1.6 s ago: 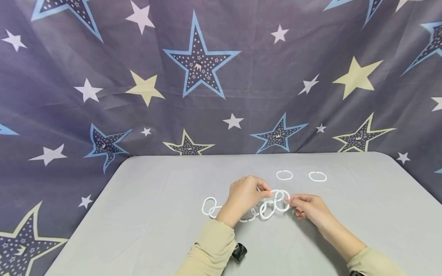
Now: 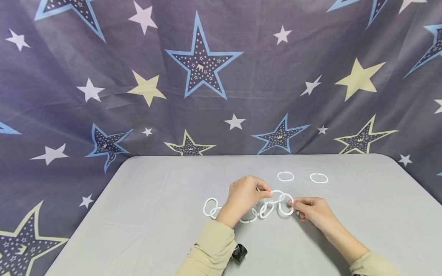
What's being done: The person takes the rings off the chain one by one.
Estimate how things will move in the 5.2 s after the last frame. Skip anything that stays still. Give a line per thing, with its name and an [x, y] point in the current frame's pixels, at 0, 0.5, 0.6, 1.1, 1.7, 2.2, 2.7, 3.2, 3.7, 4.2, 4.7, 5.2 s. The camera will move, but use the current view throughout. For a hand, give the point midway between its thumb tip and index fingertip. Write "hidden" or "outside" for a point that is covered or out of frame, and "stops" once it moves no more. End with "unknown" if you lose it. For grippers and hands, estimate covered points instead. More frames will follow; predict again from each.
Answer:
white plastic ring: [286, 205] [292, 203] [293, 203] [299, 200] [313, 194] [323, 189] [322, 189] [322, 191] stops
right hand: [286, 203] [291, 200] [292, 199] [299, 195] [312, 189] [322, 184] [318, 184] [317, 186] [317, 186] [319, 187] [309, 191] [293, 196]

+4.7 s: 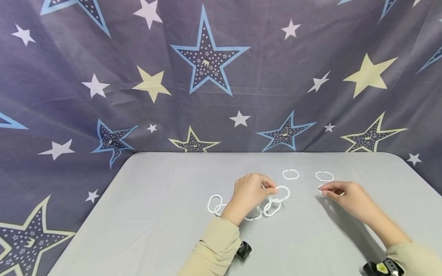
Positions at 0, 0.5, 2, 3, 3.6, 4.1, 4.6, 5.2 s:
white plastic ring: [281, 193] [281, 192] [280, 191] [280, 191] [278, 191] [278, 191] [276, 192] [272, 190]
right hand: [315, 190] [298, 195] [274, 204] stops

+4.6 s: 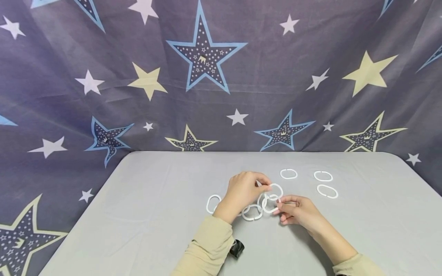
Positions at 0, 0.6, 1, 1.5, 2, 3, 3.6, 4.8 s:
white plastic ring: [274, 192] [270, 190] [269, 190] [268, 190] [267, 191] [262, 186] [262, 180] [264, 177]
left hand: [267, 185] [263, 184] [262, 184] [262, 185] [262, 185] [257, 180] [254, 173] [256, 171]

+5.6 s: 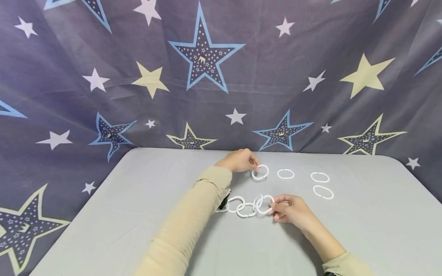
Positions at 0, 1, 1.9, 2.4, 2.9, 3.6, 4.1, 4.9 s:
left hand: [254, 168] [262, 167] [260, 167] [256, 174] [256, 181] [254, 189] [255, 193] [256, 193]

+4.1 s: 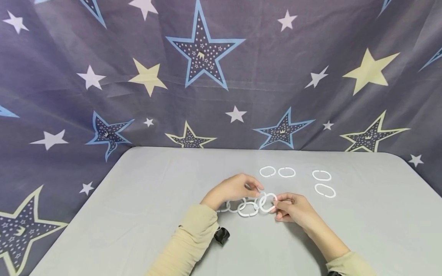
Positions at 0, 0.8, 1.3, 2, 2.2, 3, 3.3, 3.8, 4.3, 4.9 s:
white plastic ring: [269, 202] [267, 204] [265, 206] [263, 209] [263, 209] [263, 210] [263, 209] [268, 207] [274, 205] [282, 201]
right hand: [268, 202] [267, 202] [265, 204] [264, 206] [264, 206] [263, 207] [264, 207] [268, 203] [273, 197] [276, 192]

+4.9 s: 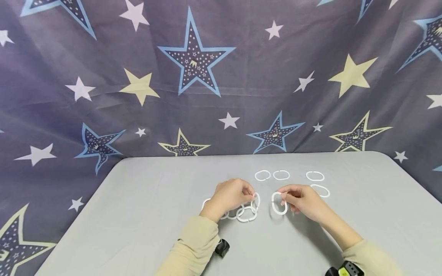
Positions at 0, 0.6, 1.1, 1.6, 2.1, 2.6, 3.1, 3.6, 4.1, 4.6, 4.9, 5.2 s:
white plastic ring: [279, 203] [285, 194] [289, 185] [296, 184] [295, 186] [292, 187] stops
right hand: [273, 194] [275, 185] [280, 178] [284, 177] [282, 180] [278, 183] [278, 185] [278, 183] [279, 183] [274, 188] [268, 194] [264, 197]

